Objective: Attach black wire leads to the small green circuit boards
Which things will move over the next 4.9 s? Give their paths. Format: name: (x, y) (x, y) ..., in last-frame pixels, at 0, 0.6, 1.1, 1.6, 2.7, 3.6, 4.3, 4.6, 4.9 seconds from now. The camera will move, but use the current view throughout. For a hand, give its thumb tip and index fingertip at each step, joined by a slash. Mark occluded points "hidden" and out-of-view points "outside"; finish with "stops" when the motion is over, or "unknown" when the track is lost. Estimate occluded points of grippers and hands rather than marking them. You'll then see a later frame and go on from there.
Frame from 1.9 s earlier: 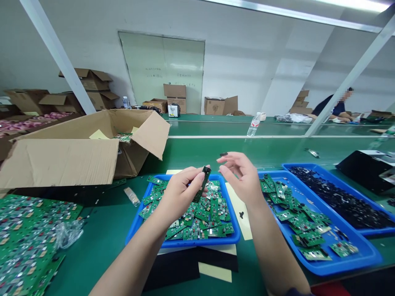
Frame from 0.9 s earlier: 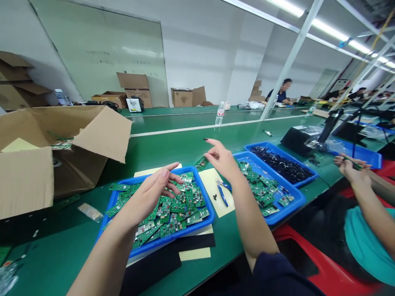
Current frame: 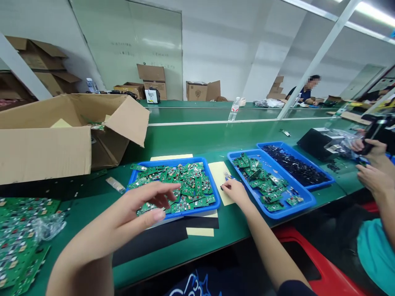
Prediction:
small green circuit board: hidden hidden hidden hidden hidden hidden hidden (139, 180) (186, 156)
long thin black strip: hidden hidden hidden hidden hidden (208, 184) (208, 184) (208, 181) (204, 177)
black adhesive sheet with yellow backing: (154, 238) (159, 243) (164, 247) (158, 262) (166, 251) (158, 245) (163, 239) stops
left hand: (165, 211)/(178, 190) (136, 246)/(123, 238) (139, 251)/(137, 249) (145, 258)/(142, 265) (128, 260)/(136, 253) (184, 254)/(179, 233) (146, 194)/(142, 193) (142, 183)/(142, 181) (190, 159)/(191, 151)
right hand: (223, 186)/(222, 190) (228, 188)/(231, 192) (223, 194)/(219, 192) (143, 250)/(140, 260) unknown

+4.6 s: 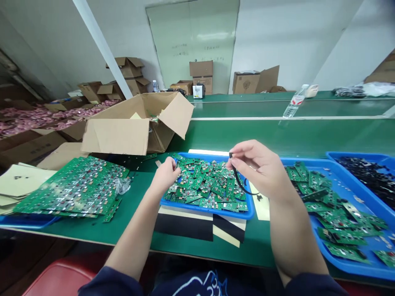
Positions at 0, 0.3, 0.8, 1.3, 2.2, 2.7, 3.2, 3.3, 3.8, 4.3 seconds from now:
small green circuit board: (177, 165) (220, 152) (219, 165) (221, 167) (218, 163) (217, 143) (222, 152) (219, 152) (214, 147) (206, 146)
long thin black strip: (241, 185) (236, 181) (242, 166) (241, 167) (234, 150) (242, 133) (235, 138) (233, 142) (236, 129) (256, 185)
left hand: (179, 168)/(179, 166) (223, 157)/(225, 147) (226, 160)/(229, 161) (226, 160)/(229, 162) (224, 150)/(225, 160) (218, 146)/(226, 139) (230, 163)/(231, 148) (229, 160)/(227, 147) (219, 156)/(222, 142) (210, 153)/(214, 139)
right hand: (234, 161)/(229, 156) (233, 163)/(230, 132) (230, 162)/(217, 140) (232, 160)/(217, 141) (241, 152)/(235, 154) unknown

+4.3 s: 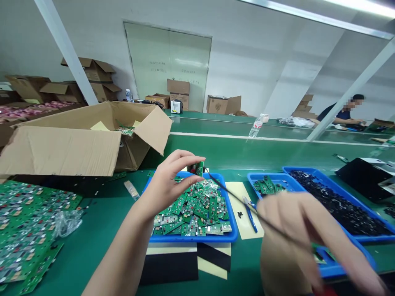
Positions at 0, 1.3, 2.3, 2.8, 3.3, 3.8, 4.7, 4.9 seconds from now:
small green circuit board: (196, 169) (211, 181) (204, 164) (215, 171) (212, 184) (209, 185) (195, 161) (210, 175)
long thin black strip: (253, 210) (250, 234) (214, 201) (224, 205) (237, 194) (244, 193) (220, 158) (245, 186)
left hand: (201, 176)/(205, 162) (209, 189)/(217, 172) (206, 174)/(211, 161) (217, 179)/(223, 168) (217, 179)/(220, 184) (215, 178)/(216, 190) (197, 169)/(206, 159) (211, 184)/(227, 182)
right hand: (286, 216)/(244, 175) (214, 190)/(218, 197) (211, 182)/(207, 171) (219, 176)/(217, 179) (228, 170)/(224, 159) (234, 175)/(226, 176) (337, 168)/(336, 156) (257, 162)/(247, 154)

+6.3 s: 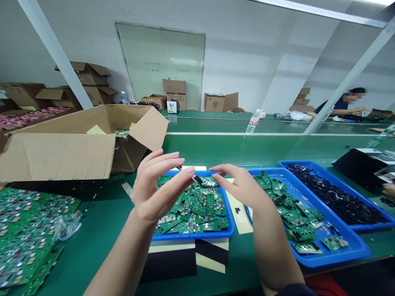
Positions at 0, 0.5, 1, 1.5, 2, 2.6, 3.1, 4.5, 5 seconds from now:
small green circuit board: (188, 173) (196, 173) (205, 173) (202, 173) (204, 172) (204, 168) (206, 171) hidden hidden
long thin black strip: (209, 185) (230, 209) (235, 216) (233, 215) (227, 216) (230, 207) (231, 198) hidden hidden
left hand: (190, 177)/(198, 171) (195, 179)/(209, 179) (199, 179)/(207, 166) (196, 177)/(207, 163) (201, 180)/(208, 164) (206, 177)/(211, 166) (209, 178)/(213, 176) unknown
right hand: (213, 175)/(207, 173) (223, 186)/(209, 182) (213, 183)/(204, 167) (210, 180)/(203, 172) (205, 178)/(205, 176) (215, 173)/(210, 170) (211, 172)/(209, 177) (264, 168)/(263, 170) (212, 197)/(215, 196)

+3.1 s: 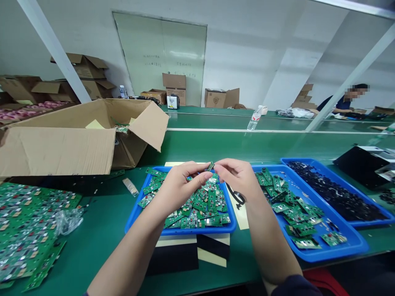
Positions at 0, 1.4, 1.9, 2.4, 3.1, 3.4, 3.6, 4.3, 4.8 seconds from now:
small green circuit board: hidden hidden hidden (209, 186) (199, 173) (197, 175) (198, 175) (192, 175) (199, 178)
long thin black strip: (235, 195) hidden hidden (237, 205) (235, 201) (233, 206) (219, 200) (214, 168) (206, 171)
right hand: (215, 168)/(212, 173) (266, 165)/(265, 167) (213, 193)/(216, 192) (210, 188)/(214, 187) (221, 177)/(220, 176) (216, 179)/(210, 175) (215, 178)/(208, 163) (221, 170)/(216, 175) (212, 174)/(209, 181)

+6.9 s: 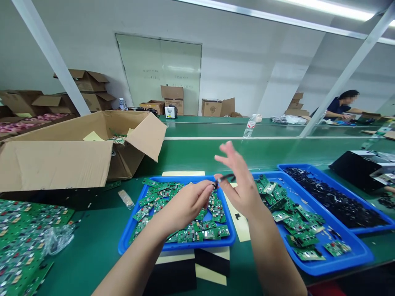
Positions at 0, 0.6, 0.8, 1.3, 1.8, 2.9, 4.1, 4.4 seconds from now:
small green circuit board: (213, 186) (206, 181) (204, 180) (184, 164) (199, 174) (210, 181) (206, 178) (206, 177)
long thin black strip: (227, 177) (223, 163) (228, 174) (199, 188) (220, 216) (230, 200) (220, 166) (229, 172)
left hand: (214, 186)/(211, 202) (205, 188)/(216, 169) (205, 185)/(214, 167) (189, 170)/(193, 152) (200, 186)/(211, 174) (211, 190)/(220, 177) (204, 185)/(214, 170) (202, 183)/(213, 170)
right hand: (221, 175)/(216, 153) (217, 184)/(211, 181) (217, 186)/(210, 183) outside (212, 194)/(213, 201) (213, 186)/(213, 186) (227, 180)/(223, 179) (219, 181)/(212, 182)

